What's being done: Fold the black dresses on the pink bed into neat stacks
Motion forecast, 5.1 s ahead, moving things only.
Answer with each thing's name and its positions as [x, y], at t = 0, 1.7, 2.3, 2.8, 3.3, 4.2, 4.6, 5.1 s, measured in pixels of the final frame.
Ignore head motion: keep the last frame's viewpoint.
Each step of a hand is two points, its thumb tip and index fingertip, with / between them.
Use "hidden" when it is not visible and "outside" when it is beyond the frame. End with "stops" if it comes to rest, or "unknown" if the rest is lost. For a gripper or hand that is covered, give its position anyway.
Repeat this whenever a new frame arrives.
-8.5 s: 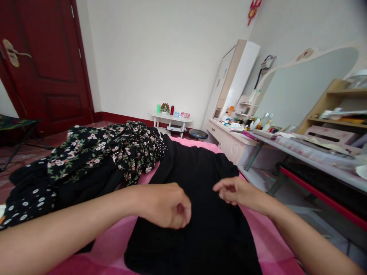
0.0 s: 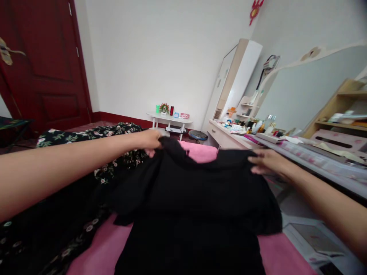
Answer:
plain black long-sleeved dress: [192, 199] [191, 225] [190, 201] [190, 201] [190, 201] [190, 201] [190, 201] [174, 215]
left hand: [159, 150]/[158, 152] outside [188, 172]/[187, 164] [180, 166]/[174, 159] [181, 167]/[179, 161] [183, 193]/[180, 180] [167, 181]/[171, 175] [159, 163]/[157, 160]
right hand: [247, 161]/[245, 162] outside [193, 170]/[193, 161] [195, 163]/[197, 157] [195, 161]/[201, 158] [190, 186]/[192, 176] [206, 181]/[208, 175] [206, 182]/[205, 177]

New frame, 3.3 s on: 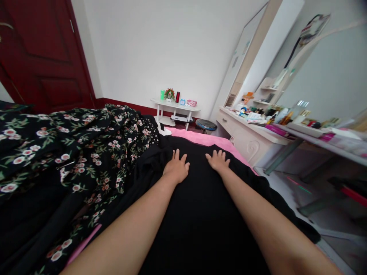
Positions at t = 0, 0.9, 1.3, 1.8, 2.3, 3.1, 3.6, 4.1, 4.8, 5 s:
plain black long-sleeved dress: [200, 200] [200, 200] [200, 200] [179, 217] [187, 225] [187, 236] [187, 239] [216, 253] [210, 223] [207, 223]
left hand: [188, 163]/[186, 155] [191, 199]/[188, 180] [171, 185]/[177, 175] [161, 158]/[158, 154] [181, 112]/[176, 108] [96, 253]/[112, 210] outside/[109, 264] outside [188, 187]/[186, 171] [189, 189]/[187, 173]
right hand: [206, 154]/[213, 151] [200, 189]/[202, 175] [221, 182]/[222, 174] [221, 183]/[219, 176] [230, 178]/[227, 172] [199, 176]/[205, 157] [198, 165]/[200, 160] unknown

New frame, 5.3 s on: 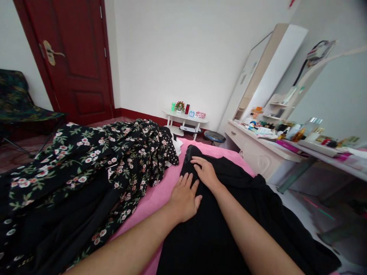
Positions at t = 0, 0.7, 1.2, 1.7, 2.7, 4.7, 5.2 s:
plain black long-sleeved dress: [215, 214] [215, 214] [215, 214] outside [220, 238] outside [227, 268]
left hand: [202, 196]/[198, 181] [186, 182]/[193, 172] [184, 187]/[193, 179] [192, 191]/[196, 181] [210, 218]/[207, 196] unknown
right hand: [197, 165]/[190, 162] [189, 166]/[192, 158] [203, 184]/[205, 185] [210, 190]/[210, 192] [217, 169]/[216, 164] [244, 229]/[235, 220] [212, 211]/[208, 208]

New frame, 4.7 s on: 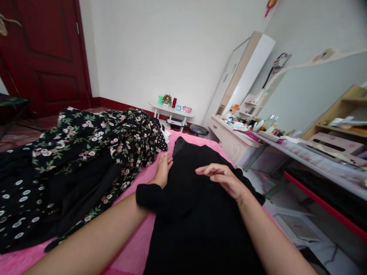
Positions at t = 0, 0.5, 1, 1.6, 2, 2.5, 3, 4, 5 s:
plain black long-sleeved dress: [204, 206] [200, 204] [205, 196] [203, 191] [204, 190] [204, 190] [204, 190] [201, 201] [202, 204]
right hand: [211, 178]/[207, 175] [193, 177]/[191, 176] [180, 216]/[168, 210] [205, 222]/[197, 220] [203, 189]/[196, 186] [188, 229]/[182, 219] [197, 207]/[191, 208] [207, 168]/[208, 175] [216, 209]/[203, 206]

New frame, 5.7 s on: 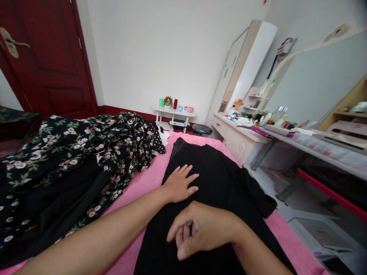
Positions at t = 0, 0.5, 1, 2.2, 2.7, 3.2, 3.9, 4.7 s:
plain black long-sleeved dress: [209, 195] [212, 205] hidden [198, 207] [189, 200] [186, 199] [183, 195] [185, 196]
left hand: [198, 187]/[199, 173] [199, 187]/[199, 175] [197, 187]/[198, 175] [190, 156]/[190, 155] [184, 137]/[184, 135] [171, 152]/[175, 147] [148, 118]/[149, 118] [166, 142]/[168, 142]
right hand: [180, 260]/[168, 240] [244, 178]/[251, 174] unknown

